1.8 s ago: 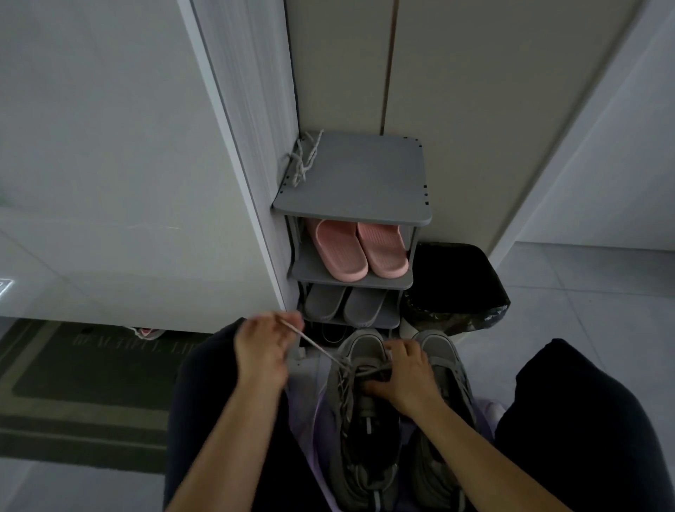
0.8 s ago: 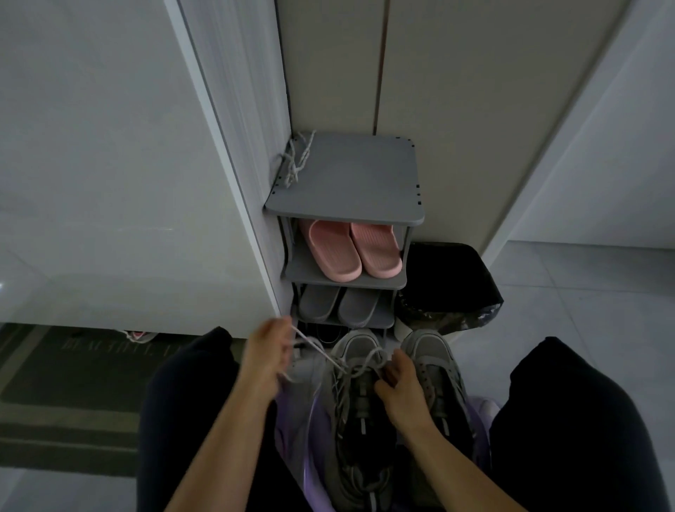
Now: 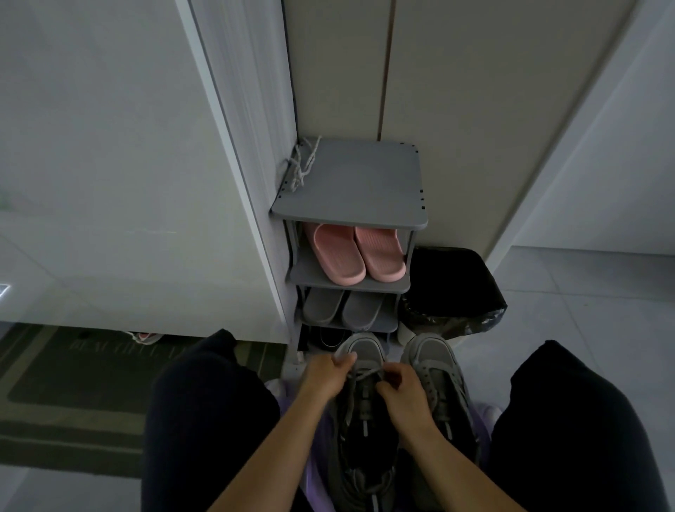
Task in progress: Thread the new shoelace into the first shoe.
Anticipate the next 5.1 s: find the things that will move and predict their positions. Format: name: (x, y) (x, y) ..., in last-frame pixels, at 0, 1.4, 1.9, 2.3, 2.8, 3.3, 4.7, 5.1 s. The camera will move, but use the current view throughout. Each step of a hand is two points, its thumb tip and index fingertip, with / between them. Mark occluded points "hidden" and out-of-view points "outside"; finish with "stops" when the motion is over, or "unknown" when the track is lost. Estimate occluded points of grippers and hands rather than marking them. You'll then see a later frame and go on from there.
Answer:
light gray shoelace: (361, 373) (348, 328) (370, 367) (381, 375) (382, 380) (386, 376) (374, 375) (389, 380)
left hand: (353, 353)/(342, 371) (323, 322)/(328, 318) (365, 358)/(365, 361) (381, 370)/(375, 369) (378, 371)/(376, 377) (380, 378)/(376, 380) (376, 403)/(351, 355) (372, 395)/(347, 349)
right hand: (379, 384)/(376, 370) (396, 327)/(390, 336) (368, 366)/(385, 383) (389, 381)/(379, 381) (392, 382)/(386, 374) (392, 380)/(382, 373) (401, 373)/(400, 380) (462, 361)/(461, 356)

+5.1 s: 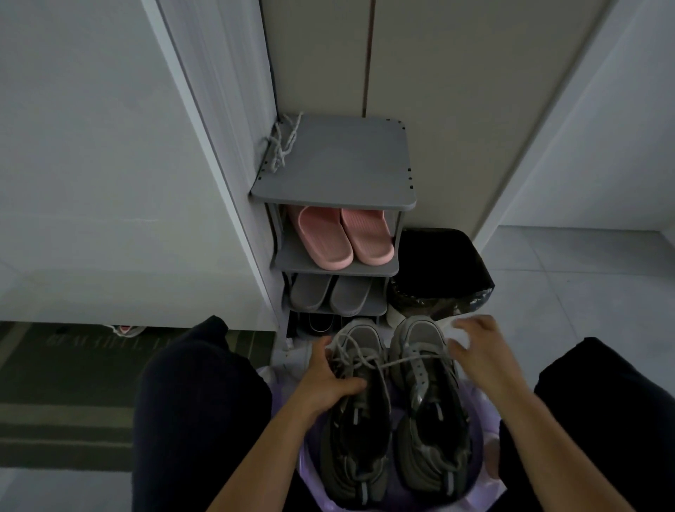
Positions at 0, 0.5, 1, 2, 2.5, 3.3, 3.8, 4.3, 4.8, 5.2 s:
light gray shoelace: (380, 364) (367, 358) (382, 364) (392, 303) (369, 328) (351, 360) (347, 357) (348, 360) (327, 359) (336, 361)
left hand: (362, 380)/(336, 335) (360, 378)/(356, 358) (352, 373)/(344, 363) (319, 314)/(323, 311) (355, 321)/(357, 325) (336, 382)/(349, 369) (335, 380)/(346, 368) (339, 375)/(345, 369) (257, 319)/(263, 318) (296, 326)/(302, 325)
right hand: (452, 343)/(451, 337) (391, 354)/(390, 350) (459, 348)/(455, 355) (468, 293)/(462, 288) (378, 331)/(379, 336) (356, 364)/(356, 361) (351, 359)/(353, 359) (347, 366)/(350, 365) (369, 372)/(372, 330) (368, 370)/(401, 313)

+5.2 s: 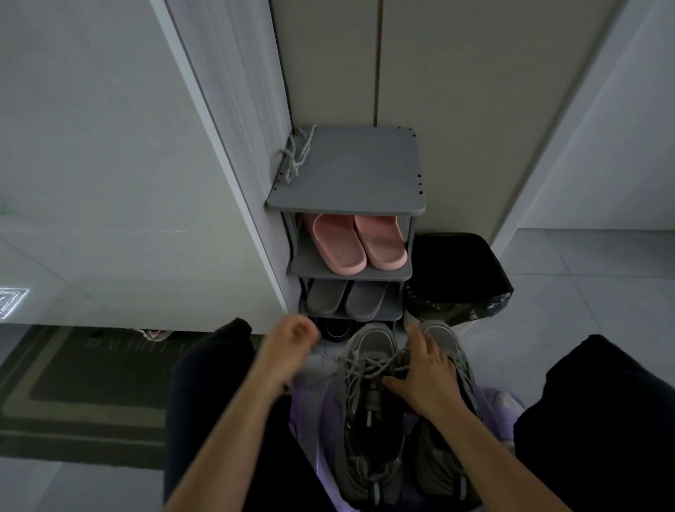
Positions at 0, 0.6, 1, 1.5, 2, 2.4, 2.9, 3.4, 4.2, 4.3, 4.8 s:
light gray shoelace: (348, 363) (345, 361) (363, 369) (360, 372) (364, 371) (369, 369) (381, 344) (380, 346) (355, 303) (349, 305) (369, 361)
gray sneaker: (370, 420) (376, 419) (373, 420) (372, 421) (371, 421) (371, 421) (390, 416) stops
left hand: (310, 329)/(315, 328) (298, 327)/(303, 334) (341, 356)/(339, 345) (337, 381)/(334, 383) (347, 376)/(348, 375) (351, 362)/(350, 377) (381, 335)/(385, 338) (385, 344)/(388, 351) (411, 376)/(411, 365) (407, 375)/(410, 383) (373, 352)/(376, 366)
right hand: (381, 373)/(413, 317) (392, 376)/(415, 327) (389, 373)/(388, 350) (386, 371)/(387, 360) (383, 369)/(386, 359) (389, 366)/(386, 353) (380, 346)/(379, 339) (368, 353)/(359, 321) (380, 304)/(365, 315) (368, 310)/(353, 321) (374, 355)/(380, 357)

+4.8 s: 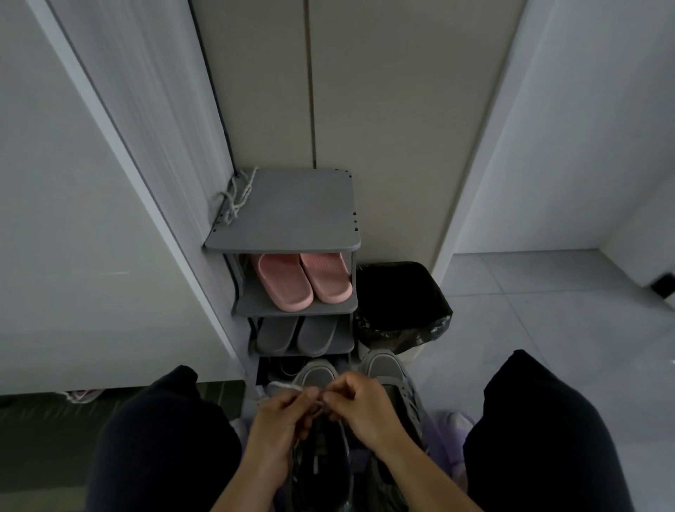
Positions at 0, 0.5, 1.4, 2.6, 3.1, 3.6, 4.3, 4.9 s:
light gray shoelace: (314, 399) (324, 396) (327, 400) (330, 407) (340, 412) (343, 409) (337, 412) (333, 412)
gray sneaker: (320, 449) (320, 449) (328, 440) (328, 445) (317, 456) (316, 457) stops
left hand: (318, 389)/(321, 404) (324, 397)/(328, 398) (326, 423)/(328, 426) (321, 413)/(323, 388) (323, 433)/(304, 389) (312, 431)/(295, 386) (307, 426)/(294, 388) (310, 422)/(293, 397)
right hand: (320, 392)/(324, 394) (326, 390)/(332, 385) (343, 412)/(354, 423) (348, 405)/(360, 416) (406, 375)/(405, 383) (388, 372)/(385, 375) (385, 373)/(388, 376) (368, 391)/(371, 398)

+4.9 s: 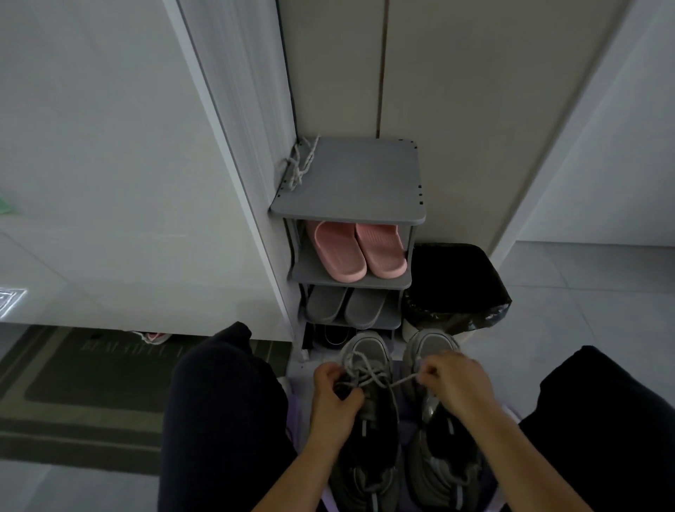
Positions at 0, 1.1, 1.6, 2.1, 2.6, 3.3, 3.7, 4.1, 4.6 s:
light gray shoelace: (382, 382) (388, 383) (398, 359) (411, 313) (385, 372) (367, 375) (358, 382) (359, 379) (348, 383)
left hand: (358, 389)/(343, 363) (334, 343)/(325, 337) (395, 344)/(400, 326) (375, 327)/(381, 329) (388, 362)/(370, 371) (352, 395)/(356, 383) (345, 399)/(352, 390) (354, 390)/(356, 390) (306, 351)/(311, 355)
right hand: (418, 368)/(421, 375) (470, 337)/(468, 334) (417, 316)/(408, 313) (461, 306)/(453, 303) (388, 367)/(382, 338) (377, 374)/(377, 373) (359, 386)/(361, 382) (357, 387)/(360, 380) (384, 398)/(395, 357)

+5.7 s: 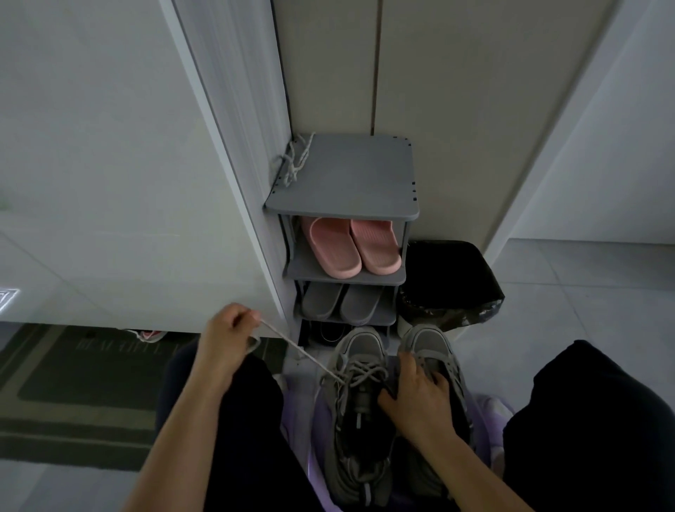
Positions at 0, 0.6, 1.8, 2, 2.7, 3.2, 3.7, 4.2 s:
light gray shoelace: (316, 362) (359, 369) (374, 347) (363, 360) (366, 359) (366, 365) (368, 366) (364, 373)
left hand: (263, 312)/(266, 322) (341, 356)/(340, 364) (384, 347)/(379, 358) (378, 328)/(377, 348) (370, 353)/(376, 337) (359, 359)/(363, 353) (367, 373)/(367, 362) (365, 374)/(364, 370)
right hand: (382, 379)/(398, 345) (378, 395)/(385, 380) (373, 352)/(365, 337) (366, 346)/(367, 307) (365, 358)/(359, 360) (364, 377)/(380, 385) (384, 389)/(376, 385) (386, 391)/(378, 383)

